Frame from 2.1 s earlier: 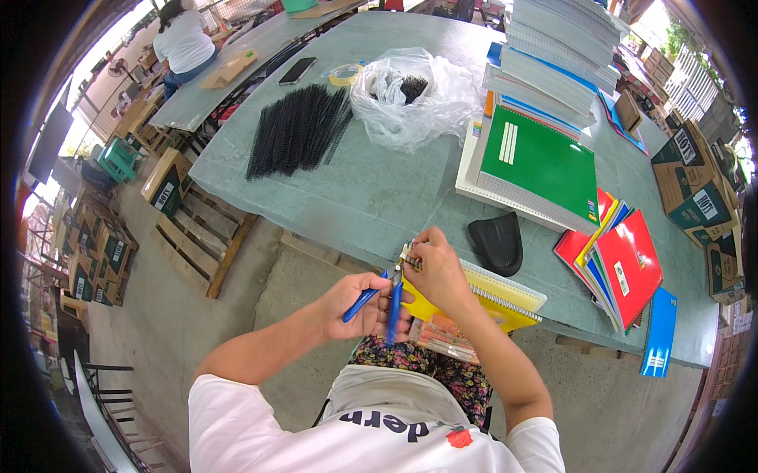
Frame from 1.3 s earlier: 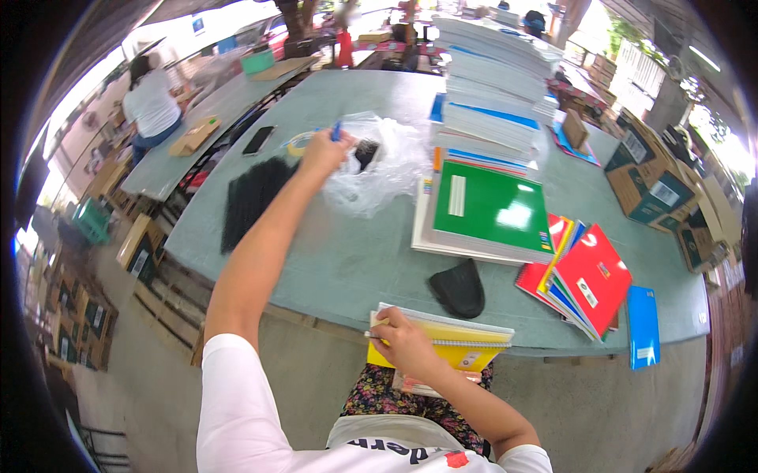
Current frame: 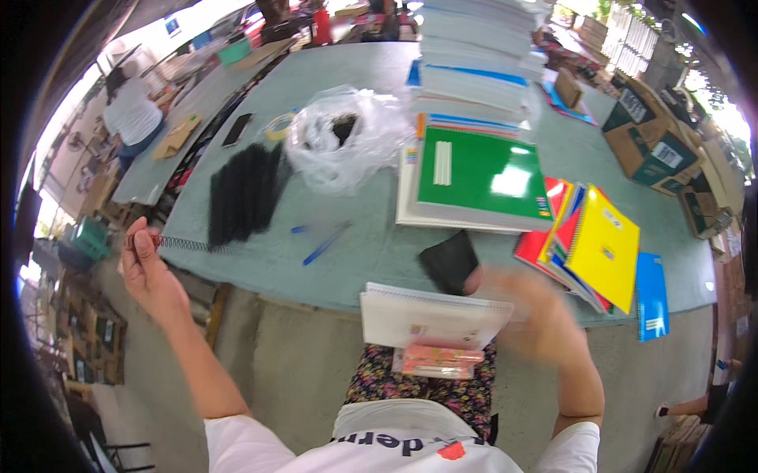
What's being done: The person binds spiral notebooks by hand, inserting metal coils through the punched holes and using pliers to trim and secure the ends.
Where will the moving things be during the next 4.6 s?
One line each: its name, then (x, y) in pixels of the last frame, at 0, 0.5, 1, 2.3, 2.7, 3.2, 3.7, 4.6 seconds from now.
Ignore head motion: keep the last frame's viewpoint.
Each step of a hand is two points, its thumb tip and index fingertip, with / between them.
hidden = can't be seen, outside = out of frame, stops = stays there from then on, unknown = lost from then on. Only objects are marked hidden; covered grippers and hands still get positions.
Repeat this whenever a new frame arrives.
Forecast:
white notebook: (432, 319) (432, 319) (452, 319) (447, 326) stops
black spiral coil: (189, 245) (263, 358) (359, 309) (364, 306) (363, 305) (331, 330) (352, 302) hidden
left hand: (141, 230)/(143, 217) (338, 320)/(332, 290) (369, 312)/(364, 298) (361, 314)/(360, 309) (362, 309)/(362, 308) (362, 312)/(359, 312) (357, 309)/(356, 298) (460, 256)/(448, 226)
right hand: (514, 316)/(503, 290) (398, 349)/(385, 313) (392, 299)/(390, 291) (380, 317)/(375, 304) (380, 313)/(379, 304) (375, 312)/(377, 305) (371, 309)/(379, 305) (359, 315)/(356, 310)

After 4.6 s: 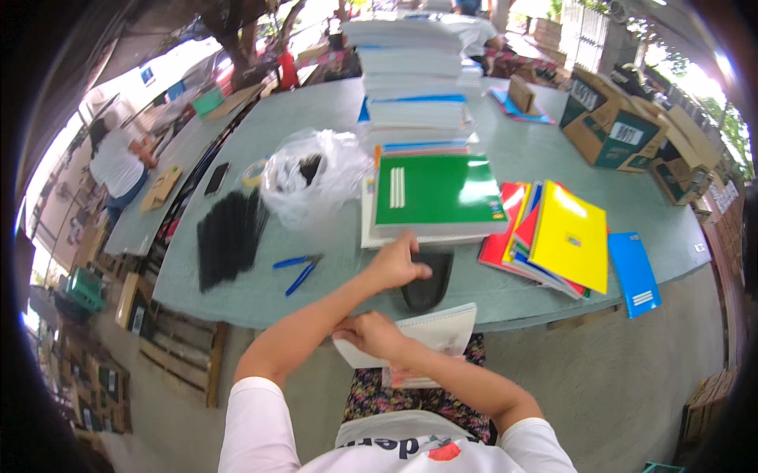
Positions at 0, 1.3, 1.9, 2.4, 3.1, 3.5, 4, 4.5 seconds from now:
white notebook: (420, 335) (398, 338) (409, 333) (418, 334) (420, 335) (406, 329) (399, 335) (412, 330)
black rubber pad: (428, 279) (340, 315) (379, 335) (388, 334) (395, 304) (427, 352) (449, 359) (424, 280)
black spiral coil: hidden (377, 320) (346, 296) (365, 305) (391, 305) (399, 311) (412, 318) (413, 319)
left hand: (421, 271)/(407, 246) (337, 333)/(342, 311) (354, 323)/(358, 302) (377, 335)/(388, 316) (395, 321)/(400, 303) (416, 334)/(426, 317) (439, 331)/(452, 311) (448, 313)/(447, 304)
right hand: (336, 336)/(334, 332) (404, 338)/(409, 331) (426, 338)/(433, 331) (456, 337)/(456, 329) (452, 333)/(453, 325) (465, 322)/(454, 321) (478, 315)/(449, 323) (459, 333)/(454, 324)

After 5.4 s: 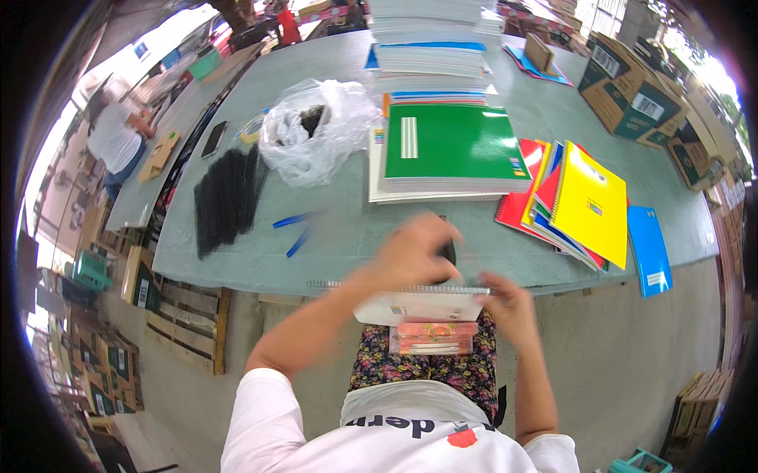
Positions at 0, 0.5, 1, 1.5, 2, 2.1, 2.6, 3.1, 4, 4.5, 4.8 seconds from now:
blue-handled pliers: (298, 228) (299, 257) (332, 290) (332, 314) (306, 295) (297, 270) (300, 236) (295, 242) stops
yellow spiral notebook: (595, 203) (595, 203) (595, 203) (595, 203) (595, 203) (595, 203) (595, 203) (595, 203) (556, 159) (563, 159) (558, 164)
white notebook: (417, 306) (405, 301) (404, 303) (413, 302) (397, 299) (397, 299) (514, 219) (587, 203) (589, 193) (593, 201) (586, 200)
black rubber pad: (443, 248) (419, 247) stops
black spiral coil: (400, 287) (403, 270) (404, 273) (416, 277) (395, 271) (395, 271) (586, 186) (622, 230) (625, 218) (632, 225) (626, 222)
pile of multicolored spiral notebooks: (553, 207) (553, 207) (553, 207) (553, 207) (553, 207) (553, 207) (553, 207) (553, 207) (550, 218) (557, 225) (551, 221)
left hand: (433, 270)/(436, 243) (302, 279)/(302, 265) (338, 305)/(338, 303) (335, 298)/(351, 307) (316, 303)/(323, 288) (308, 282)/(308, 264) (303, 243)/(290, 223) (400, 252)/(392, 226) (541, 178)/(529, 190) (550, 199)/(519, 185) (569, 240)/(560, 227)
right hand: (477, 296)/(480, 284) (347, 275)/(341, 261) (348, 279)/(330, 273) (351, 280)/(355, 271) (293, 163)/(297, 138) (324, 199)/(327, 174) (573, 230)/(576, 222) (601, 217)/(604, 219) (604, 205)/(603, 217) (609, 214)/(609, 220) (608, 212)/(620, 213)

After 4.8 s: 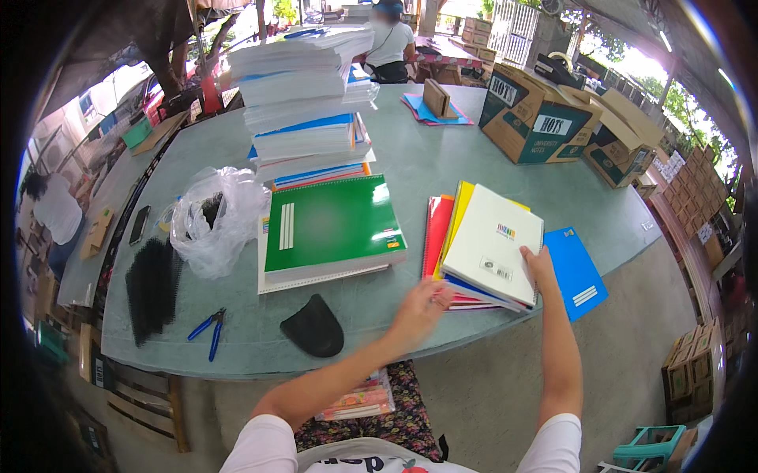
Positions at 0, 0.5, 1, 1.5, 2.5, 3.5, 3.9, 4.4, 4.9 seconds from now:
white notebook: (494, 242) (463, 252) stops
black rubber pad: (314, 328) (314, 328) (312, 326) (275, 317) (272, 316) (268, 315) (267, 314) (265, 316) (243, 322)
batch of unbound notebooks with green top cover: (332, 225) (332, 225) (332, 225) (332, 225) (332, 225) (332, 225) (323, 216) (316, 221) (275, 235)
left hand: (461, 300)/(453, 286) outside (326, 380)/(323, 350) (277, 347)/(265, 325) (279, 344)/(260, 326) (279, 343)/(259, 326) (279, 342)/(259, 325) (276, 342)/(259, 327) (248, 317)/(259, 293)
right hand: (520, 249)/(536, 245) (395, 269)/(389, 245) (339, 300)/(326, 286) (293, 272)/(277, 260) (298, 274)/(276, 259) (299, 269)/(278, 263) (299, 268)/(279, 264) (291, 266)/(277, 257) (331, 180)/(331, 121)

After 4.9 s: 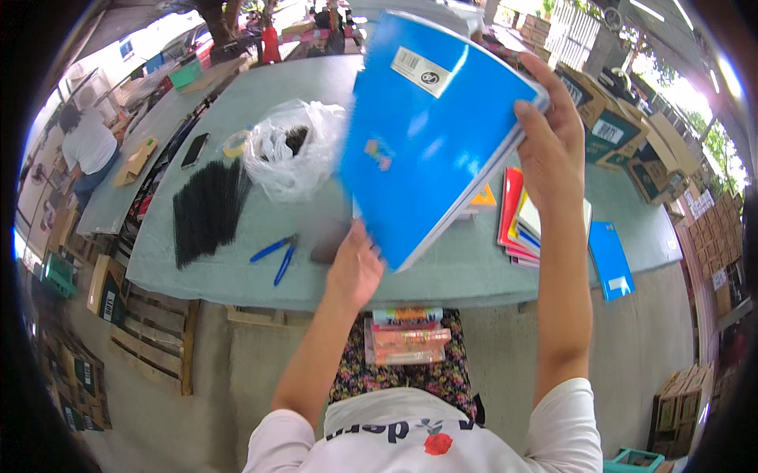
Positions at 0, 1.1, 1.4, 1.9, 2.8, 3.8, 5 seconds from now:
black spiral coil: hidden hidden hidden (203, 214) (194, 284) (328, 356) (298, 319)
batch of unbound notebooks with green top cover: (438, 148) (405, 296) (409, 287) (400, 280) stops
blue unbound notebook: (424, 136) (404, 321) (408, 312) (396, 311) (412, 316) (412, 314) (404, 313)
left hand: (359, 232)/(362, 216) (352, 344)/(344, 324) (296, 281)/(294, 276) (220, 221)/(212, 221) (149, 258)/(153, 248) (326, 302)/(334, 326) (313, 314)/(311, 320)
right hand: (509, 114)/(508, 75) (466, 329)/(472, 312) (473, 280)/(476, 272) (432, 279)/(437, 258) (366, 321)/(356, 305) (351, 310)/(348, 301) (338, 314)/(335, 305)

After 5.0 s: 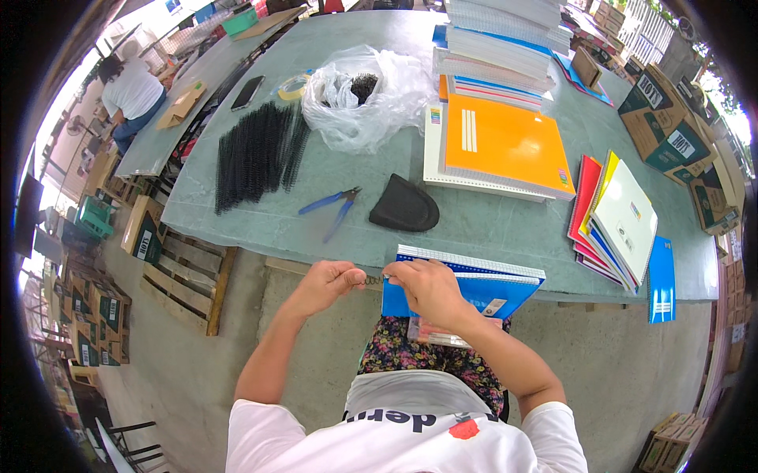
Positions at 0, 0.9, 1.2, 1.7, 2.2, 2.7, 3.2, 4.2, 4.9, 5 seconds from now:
black rubber pad: (404, 206) (398, 206) (373, 184) (392, 325) (393, 306) (352, 180) (404, 294) (439, 273) (468, 267) (486, 304)
black spiral coil: (343, 284) (323, 278) (354, 277) (363, 277) (351, 270) (354, 268) (362, 258) (364, 255) (411, 258) (441, 262)
left hand: (362, 281)/(358, 286) (378, 226)/(372, 209) (369, 193)/(342, 164) (369, 315)/(387, 298) (365, 300)/(377, 282) (331, 178)/(324, 161) (379, 290)/(393, 270) (425, 295)/(450, 277) (456, 284)/(474, 266) (457, 280)/(475, 261)
right hand: (390, 284)/(388, 274) (385, 281)/(384, 271) (398, 273)/(402, 258) (428, 289)/(428, 278) (426, 286)/(427, 278) (428, 287)/(432, 275) (440, 284)/(444, 279) (500, 303)/(498, 290) (501, 298)/(498, 289) (511, 293)/(500, 287)

